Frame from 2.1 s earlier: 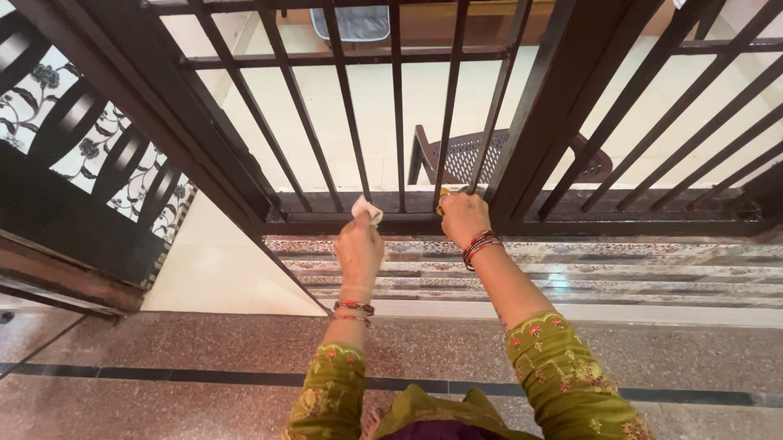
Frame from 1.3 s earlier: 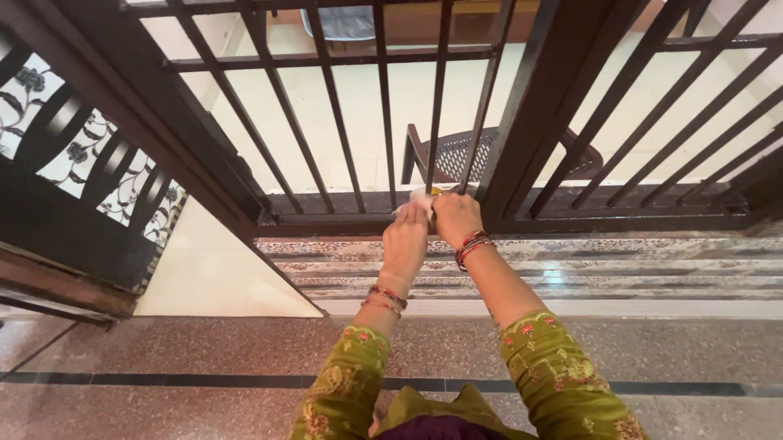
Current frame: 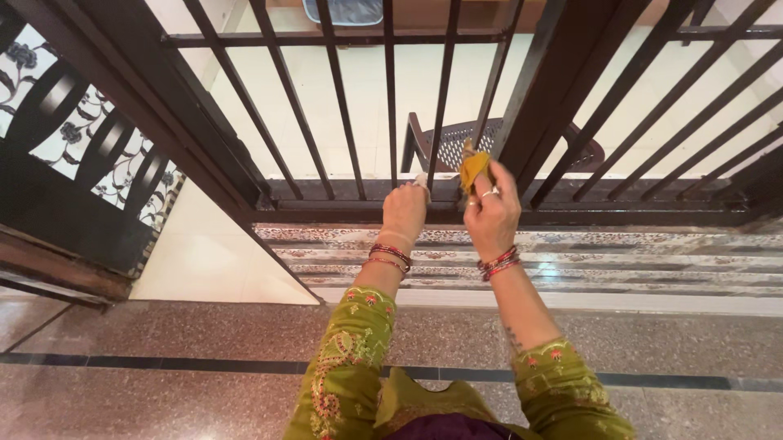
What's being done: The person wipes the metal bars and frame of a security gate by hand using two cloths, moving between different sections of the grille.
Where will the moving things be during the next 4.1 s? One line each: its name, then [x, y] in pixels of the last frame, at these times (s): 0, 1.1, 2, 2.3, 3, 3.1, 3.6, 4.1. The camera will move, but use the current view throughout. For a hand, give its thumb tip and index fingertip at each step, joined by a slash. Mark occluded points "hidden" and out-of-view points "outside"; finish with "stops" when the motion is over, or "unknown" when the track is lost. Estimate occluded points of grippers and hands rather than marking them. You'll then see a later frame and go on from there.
white cloth: [421, 183] [421, 181] [373, 184] [383, 184] [386, 181] [382, 179] [350, 174] [352, 192]
yellow cloth: [473, 169] [455, 195] [437, 180] [435, 181] [406, 182] [406, 177] stops
left hand: [420, 196]/[419, 201] [416, 193]/[417, 196] [369, 193]/[368, 177] [385, 199]/[379, 174] [384, 194]/[384, 180] [382, 196]/[383, 184] [347, 188]/[347, 170] [351, 208]/[353, 202]
right hand: [476, 194]/[474, 173] [458, 217]/[454, 207] [439, 201]/[437, 198] [441, 199]/[437, 194] [402, 201]/[407, 191] [402, 194]/[408, 190] [401, 194]/[408, 194] [399, 188]/[410, 189]

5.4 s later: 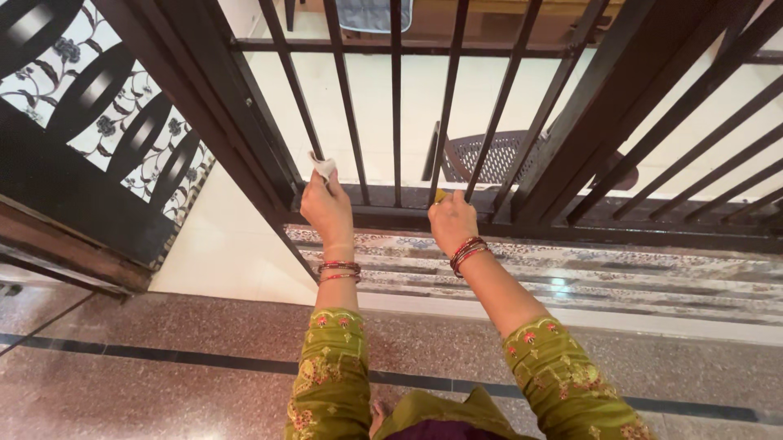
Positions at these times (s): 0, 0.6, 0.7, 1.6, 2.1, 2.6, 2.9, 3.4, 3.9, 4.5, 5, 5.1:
white cloth: [323, 167] [290, 180] [295, 177] [297, 203] [327, 213] [388, 195] [401, 202] [400, 198] [395, 194] stops
yellow cloth: [440, 196] [441, 199] [442, 199] [443, 195] [442, 194] [439, 191] [440, 211] [424, 195] [463, 219] [487, 216] [551, 212] [550, 215]
left hand: [333, 171]/[323, 164] [301, 182]/[298, 177] [302, 178]/[301, 180] [297, 210]/[289, 205] [328, 216]/[321, 210] [397, 213]/[401, 215] [400, 217]/[404, 215] [402, 219]/[403, 222] [402, 215]/[401, 217] [398, 218]/[397, 221] stops
right hand: [438, 215]/[441, 218] [436, 217]/[442, 221] [436, 219]/[441, 223] [437, 217]/[440, 219] [438, 217]/[440, 217] [436, 212]/[440, 211] [450, 235]/[442, 222] [429, 225]/[420, 216] [473, 242]/[464, 221] [489, 233]/[490, 222] [543, 220]/[547, 207] [549, 228]/[550, 212]

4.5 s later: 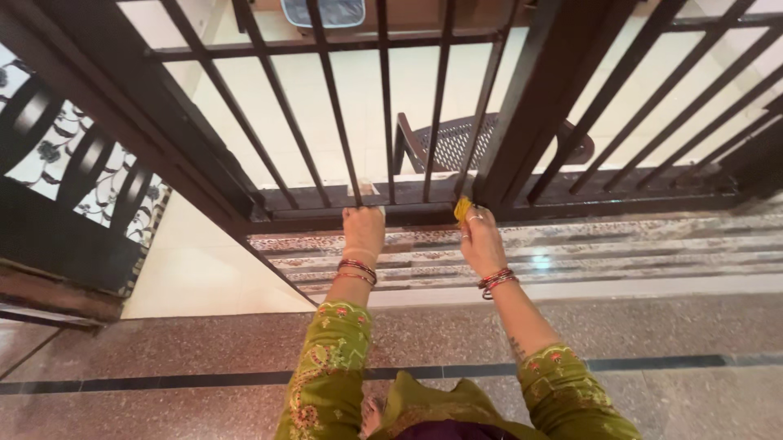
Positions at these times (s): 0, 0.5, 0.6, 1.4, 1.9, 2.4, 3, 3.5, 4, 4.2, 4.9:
white cloth: [363, 196] [366, 196] [367, 198] [372, 204] [382, 200] [425, 225] [562, 166] [563, 186] stops
yellow cloth: [462, 209] [524, 199] [523, 203] [568, 196] [621, 177] [569, 187] [643, 170] [621, 196] [691, 166] [658, 197] [708, 183]
left hand: [375, 217]/[374, 221] [373, 219]/[372, 224] [374, 220]/[373, 224] [376, 223]/[375, 219] [384, 219]/[382, 213] [433, 240]/[427, 223] [567, 196]/[572, 181] [566, 203]/[564, 204] stops
right hand: [466, 225]/[466, 214] [517, 208]/[519, 195] [523, 215]/[523, 200] [575, 212]/[573, 194] [614, 179]/[621, 173] [566, 193]/[570, 186] [639, 191]/[651, 166] [630, 209]/[625, 191] [691, 182]/[697, 161] [663, 207]/[663, 189] [695, 185]/[705, 186]

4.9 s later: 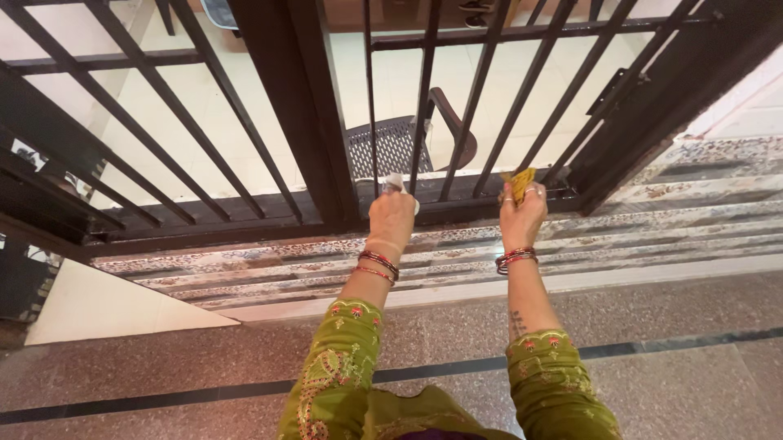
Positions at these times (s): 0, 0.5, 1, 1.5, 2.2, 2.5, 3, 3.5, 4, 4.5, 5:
yellow cloth: [520, 183] [581, 147] [615, 172] [578, 187] [555, 185] [544, 201] [517, 198] [485, 200] [448, 210] [425, 219] [430, 231]
left hand: [404, 205]/[405, 209] [404, 206]/[404, 211] [404, 205]/[403, 210] [404, 207]/[404, 209] [404, 213]/[400, 202] [404, 211]/[399, 195] [405, 214]/[400, 196] [406, 214]/[400, 198] [410, 222]/[399, 199] [402, 214]/[398, 197] [403, 210]/[400, 201]
right hand: [510, 186]/[518, 186] [565, 149]/[577, 148] [592, 181]/[603, 171] [571, 190]/[574, 186] [556, 201]/[558, 180] [544, 218]/[547, 199] [523, 214]/[520, 197] [492, 215]/[488, 201] [459, 224]/[453, 208] [441, 237]/[432, 212] [445, 241]/[435, 220]

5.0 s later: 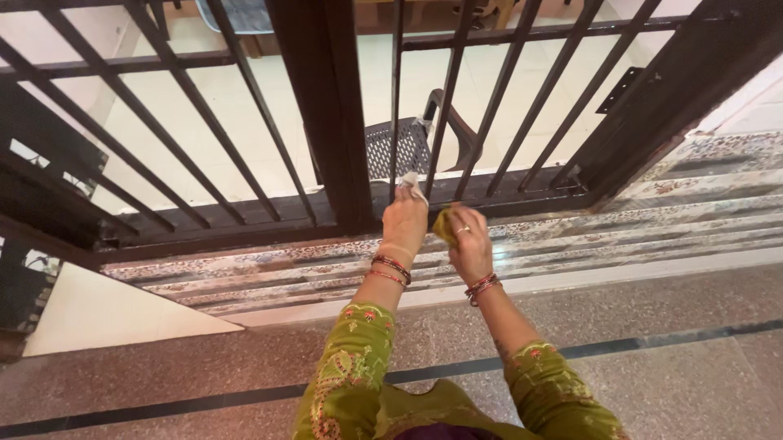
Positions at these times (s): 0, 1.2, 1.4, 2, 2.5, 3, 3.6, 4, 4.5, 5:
yellow cloth: [444, 225] [540, 199] [563, 202] [617, 164] [602, 186] [560, 181] [523, 182] [495, 176] [500, 197] [455, 188]
right hand: [459, 235]/[449, 214] [549, 212]/[547, 189] [568, 220]/[573, 191] [601, 167]/[604, 164] [590, 190]/[592, 187] [550, 189]/[560, 177] [515, 188]/[533, 173] [489, 183]/[501, 165] [485, 202]/[502, 187] [449, 193]/[460, 177]

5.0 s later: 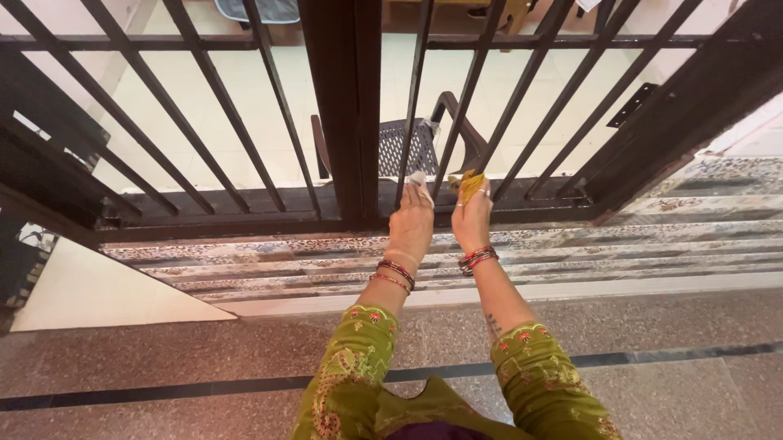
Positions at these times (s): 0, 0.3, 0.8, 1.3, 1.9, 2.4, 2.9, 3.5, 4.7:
white cloth: [420, 185] [419, 183] [443, 171] [438, 176] [410, 157] [410, 195] [422, 198] [425, 191] [422, 186]
yellow cloth: [470, 185] [478, 184] [468, 190] [470, 187] [471, 191] [472, 193] [489, 161] [481, 185] [475, 178]
left hand: [419, 208]/[415, 189] [419, 208]/[415, 189] [453, 183]/[444, 186] [447, 183]/[435, 192] [416, 167]/[413, 176] [426, 200]/[412, 210] [428, 211]/[425, 200] [426, 207]/[419, 194] [424, 205]/[418, 189]
right hand: [464, 189]/[476, 174] [479, 200]/[485, 175] [461, 201]/[469, 177] [460, 213]/[476, 177] [456, 220]/[480, 180] [459, 205]/[479, 183] [475, 169]/[484, 158] [465, 194]/[474, 179] [469, 189]/[479, 173]

